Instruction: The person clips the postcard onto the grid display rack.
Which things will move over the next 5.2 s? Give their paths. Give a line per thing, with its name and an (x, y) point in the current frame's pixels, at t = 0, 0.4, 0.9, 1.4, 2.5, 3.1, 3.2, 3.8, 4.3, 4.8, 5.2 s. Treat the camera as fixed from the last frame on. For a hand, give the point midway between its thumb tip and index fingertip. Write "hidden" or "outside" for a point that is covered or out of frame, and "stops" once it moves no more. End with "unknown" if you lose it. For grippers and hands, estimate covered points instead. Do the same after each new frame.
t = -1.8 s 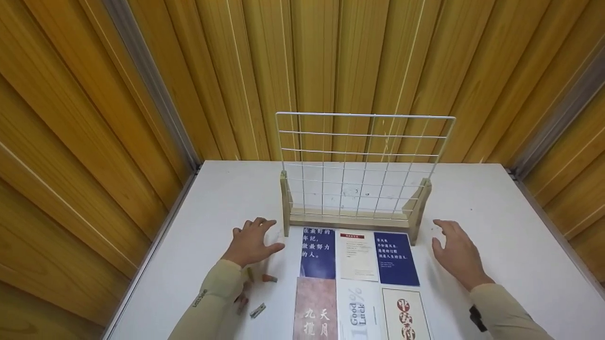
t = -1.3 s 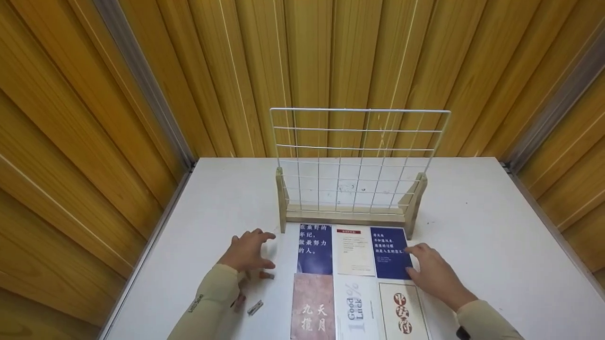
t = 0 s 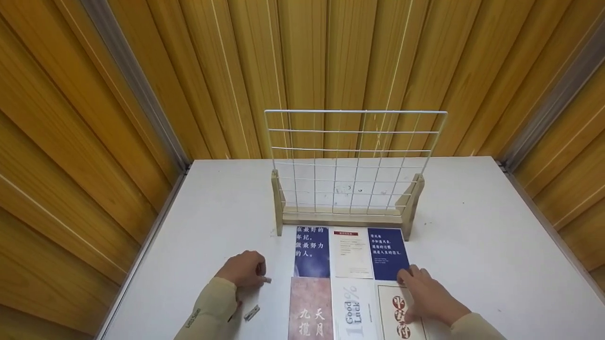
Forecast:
cream postcard with red circular characters: (401, 315) (401, 315) (401, 315) (402, 316) (407, 315) (410, 300) (410, 295) (406, 259) (405, 233) (406, 219) (410, 200)
wooden clip with orange decoration: (266, 280) (267, 277) (270, 275) (270, 272) hidden hidden hidden (266, 255) (270, 249) (276, 242) (277, 240)
left hand: (271, 282) (271, 280) (274, 278) (275, 274) (277, 275) (278, 273) (278, 272) (283, 260) (286, 255) (292, 249) (293, 247)
right hand: (406, 306) (406, 304) (411, 302) (413, 298) (419, 297) (421, 281) (422, 277) (422, 246) (424, 224) (426, 209) (427, 193)

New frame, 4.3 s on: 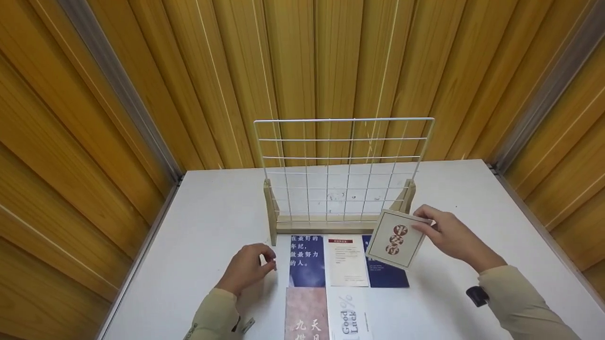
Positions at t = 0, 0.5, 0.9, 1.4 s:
cream postcard with red circular characters: (396, 240) (397, 225) (398, 206) (398, 187)
wooden clip with orange decoration: (264, 260) (270, 252) (271, 250) (280, 246)
left hand: (280, 265) (286, 259) (287, 257) (295, 252)
right hand: (416, 229) (418, 215) (418, 199) (420, 181)

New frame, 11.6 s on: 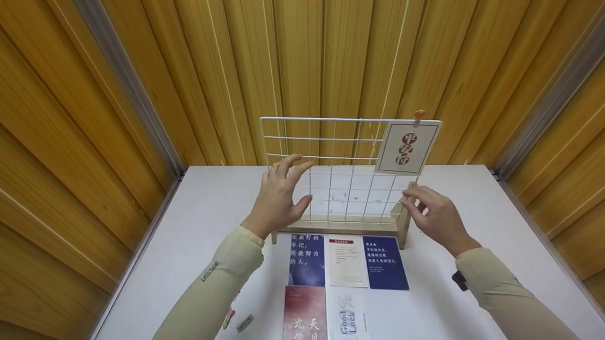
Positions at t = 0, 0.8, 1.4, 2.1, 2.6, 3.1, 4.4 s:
small wooden clip: (245, 323) (245, 323) (245, 323) (245, 323) (245, 323) (248, 317) (262, 279)

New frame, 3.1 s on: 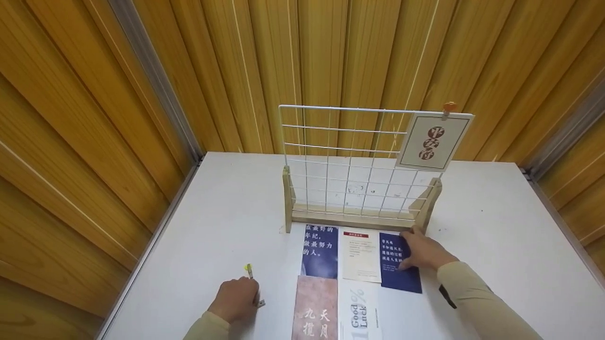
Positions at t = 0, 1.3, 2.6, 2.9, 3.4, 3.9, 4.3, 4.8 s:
navy postcard with small white text: (400, 262) (401, 259) (406, 254) (406, 250) (396, 236) (385, 222) (379, 209) (371, 194)
small wooden clip: (260, 304) (274, 268) (281, 263) (281, 263) (281, 250) (291, 226) (298, 218) (302, 217)
left hand: (262, 308) (282, 274) (292, 268) (292, 268) (292, 255) (304, 231) (310, 223) (315, 222)
right hand: (405, 254) (412, 238) (423, 235) (425, 232) (417, 221) (408, 210) (404, 199) (398, 185)

